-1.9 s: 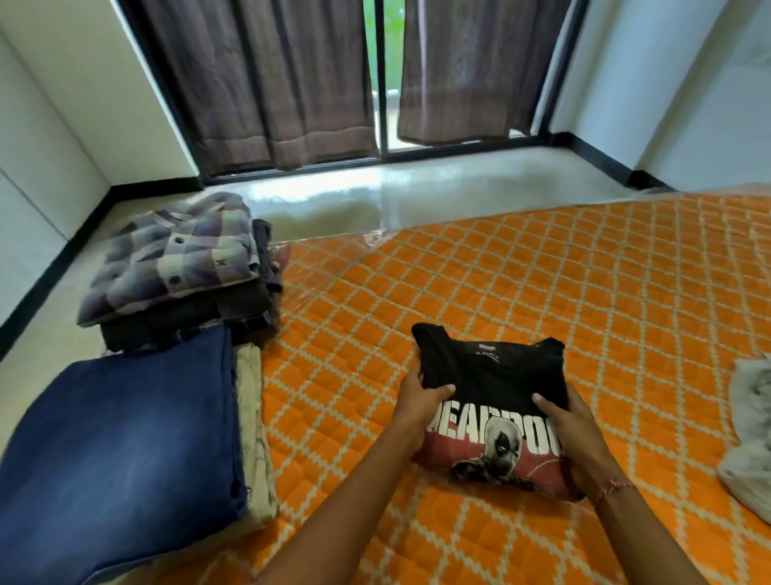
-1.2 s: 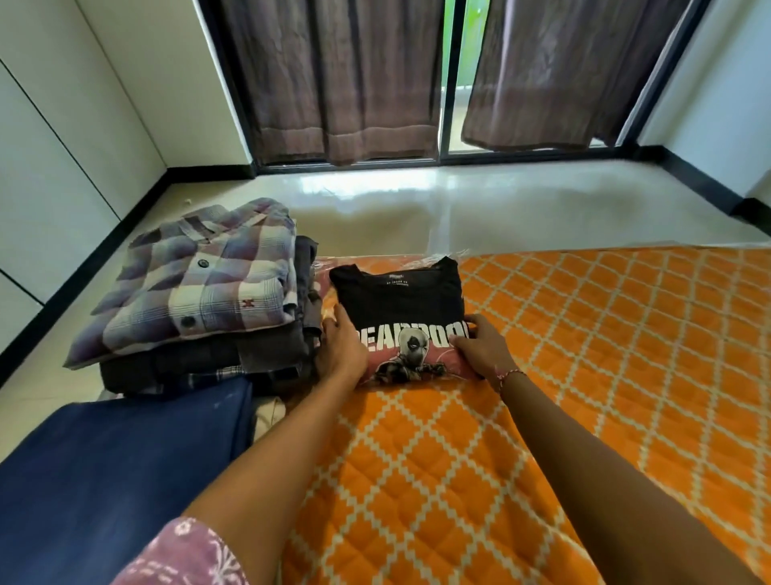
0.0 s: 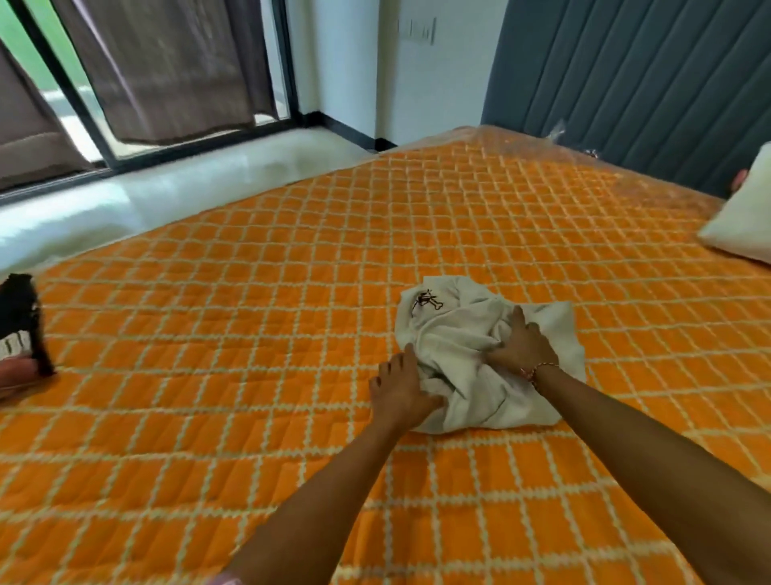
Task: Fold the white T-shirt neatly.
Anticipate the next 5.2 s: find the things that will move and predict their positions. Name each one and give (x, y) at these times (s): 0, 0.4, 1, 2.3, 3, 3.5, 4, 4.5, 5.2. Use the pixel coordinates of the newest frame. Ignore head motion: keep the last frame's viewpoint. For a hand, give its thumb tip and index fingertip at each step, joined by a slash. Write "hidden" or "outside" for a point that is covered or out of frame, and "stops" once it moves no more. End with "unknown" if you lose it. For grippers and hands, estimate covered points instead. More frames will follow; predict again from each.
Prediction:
white T-shirt with red print: (484, 356) (402, 385) outside hidden hidden hidden hidden hidden hidden
left hand: (445, 394)/(407, 340) (388, 330)/(382, 336) outside/(61, 214) unknown
right hand: (476, 355)/(517, 308) (391, 361)/(397, 328) (102, 276)/(116, 243) outside outside outside/(89, 195) (282, 153)/(255, 193) (294, 175)/(340, 192) unknown

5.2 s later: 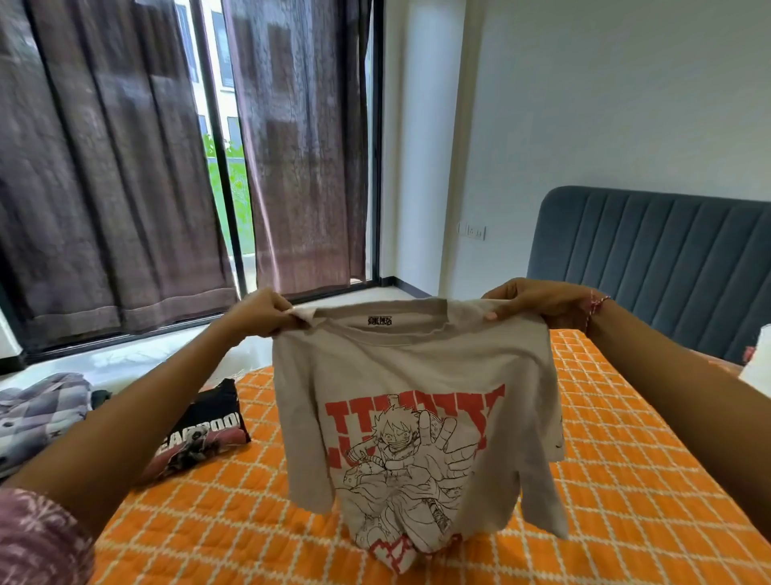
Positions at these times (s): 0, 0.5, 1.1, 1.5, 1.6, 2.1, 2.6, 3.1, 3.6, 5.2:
white T-shirt with red print: (412, 428) (402, 427) (397, 392) (390, 362) (382, 367) (391, 286) (393, 350) (388, 422) (395, 436) (433, 486)
left hand: (300, 325)/(289, 335) (297, 322)/(277, 324) (301, 271)/(315, 293) (309, 271)/(319, 278) (311, 275)/(324, 290) (346, 188)/(340, 187) (332, 373)/(328, 342) (323, 521)/(320, 505) (355, 543)/(355, 533) (391, 559)/(376, 524)
right hand: (483, 321)/(472, 328) (493, 303)/(501, 304) (465, 268)/(452, 267) (442, 279)/(439, 274) (429, 280)/(423, 276) (413, 178)/(416, 162) (461, 354)/(449, 324) (480, 536)/(470, 500) (447, 548)/(445, 539) (504, 495)/(519, 490)

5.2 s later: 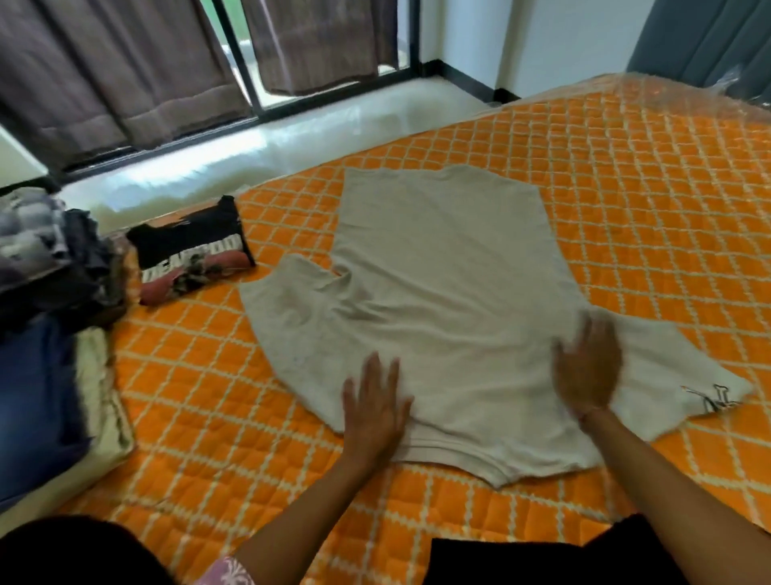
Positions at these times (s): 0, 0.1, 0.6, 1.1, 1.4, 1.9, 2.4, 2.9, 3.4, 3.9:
white T-shirt with red print: (458, 320) (458, 320) (438, 322) (414, 335) (420, 326) (420, 291) (463, 322) (478, 331) (480, 333) (482, 325)
left hand: (404, 388)/(389, 354) (344, 363)/(318, 340) (254, 361)/(257, 366) (257, 335)/(257, 348) (222, 314)/(228, 324) (268, 292)/(271, 278) (344, 418)/(352, 392) (353, 465)/(365, 424) (364, 492)/(366, 436) (392, 318)/(395, 308)
right hand: (545, 337)/(565, 329) (444, 370)/(459, 351) (324, 430)/(331, 420) (321, 456)/(324, 437) (321, 443)/(321, 446) (263, 284)/(273, 293) (461, 324)/(451, 315) (505, 339)/(511, 329) (526, 345)/(539, 320) (419, 302)/(428, 279)

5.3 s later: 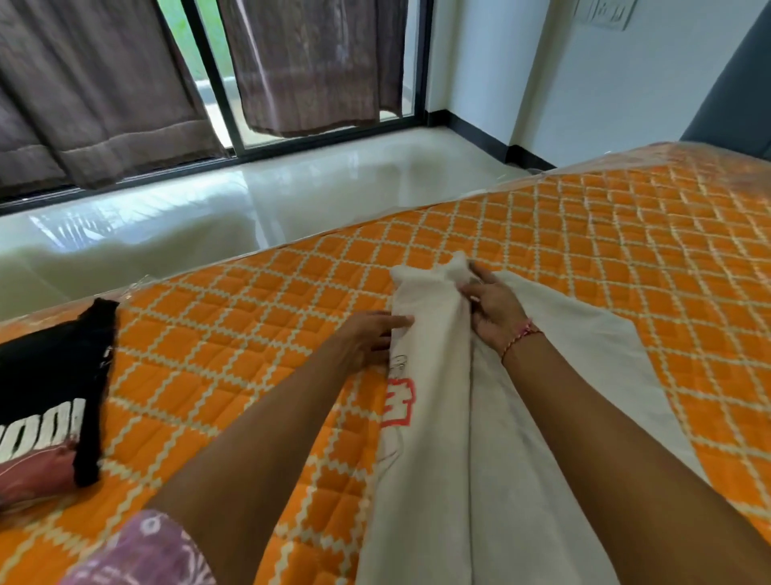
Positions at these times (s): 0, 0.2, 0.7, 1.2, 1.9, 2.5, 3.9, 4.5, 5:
white T-shirt with red print: (512, 482) (514, 483) (519, 482) (538, 553) outside outside outside outside outside
left hand: (412, 305)/(407, 319) (426, 291)/(420, 306) (415, 261)/(386, 247) (394, 400)/(382, 418) outside outside outside outside outside
right hand: (458, 295)/(463, 273) (465, 314)/(478, 289) (477, 317)/(501, 287) (493, 366)/(501, 353) outside outside outside outside outside

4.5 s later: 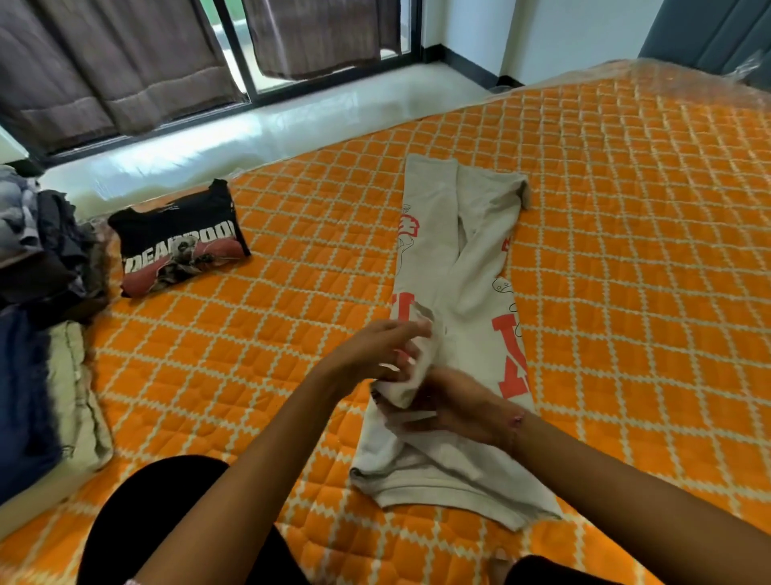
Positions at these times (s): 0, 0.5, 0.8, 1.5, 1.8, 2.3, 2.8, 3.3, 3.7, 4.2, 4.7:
white T-shirt with red print: (455, 332) (458, 333) (453, 333) (455, 322) (456, 291) (470, 290) (453, 302) (461, 300) (458, 311) (458, 331) (450, 332)
left hand: (421, 326)/(430, 335) (444, 335)/(425, 336) (456, 325)/(451, 297) (485, 251)/(480, 234) (469, 213)/(465, 199) (478, 216)/(459, 190) (430, 178)/(426, 188) (429, 185)/(427, 186) (425, 185)/(428, 185) (439, 186)/(433, 184) (451, 267)/(458, 264)
right hand: (403, 378)/(382, 386) (456, 426)/(457, 439) (464, 395)/(491, 413) (516, 228)/(515, 242) (517, 162)/(510, 191) (522, 153)/(541, 134) (489, 166)/(483, 155) (488, 149)/(489, 148) (447, 162)/(458, 167) (490, 172)/(481, 172) (462, 272)/(478, 285)

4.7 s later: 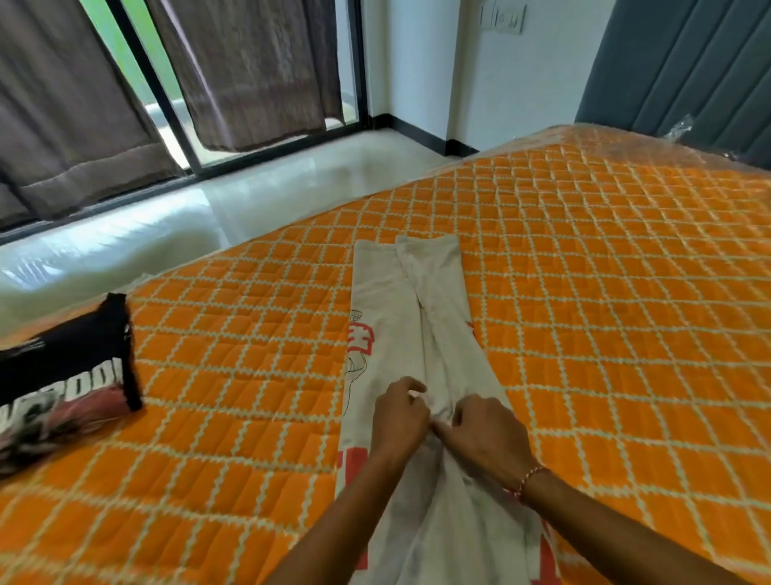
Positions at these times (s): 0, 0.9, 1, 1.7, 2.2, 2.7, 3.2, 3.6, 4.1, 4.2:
white T-shirt with red print: (428, 440) (427, 445) (424, 439) (417, 442) (414, 437) (414, 437) (437, 422) stops
left hand: (417, 400)/(426, 390) (438, 531)/(421, 545) (429, 529)/(419, 559) outside (393, 561)/(375, 517) (402, 332)/(395, 312) (405, 304)/(396, 268) (366, 262)/(344, 252) (366, 269)/(355, 258) (367, 269)/(356, 259)
right hand: (432, 409)/(455, 424) (465, 556)/(474, 503) outside/(469, 526) outside outside (418, 334)/(427, 311) (396, 263)/(398, 262) (435, 249)/(457, 258) (431, 243)/(443, 236) (440, 257)/(453, 258)

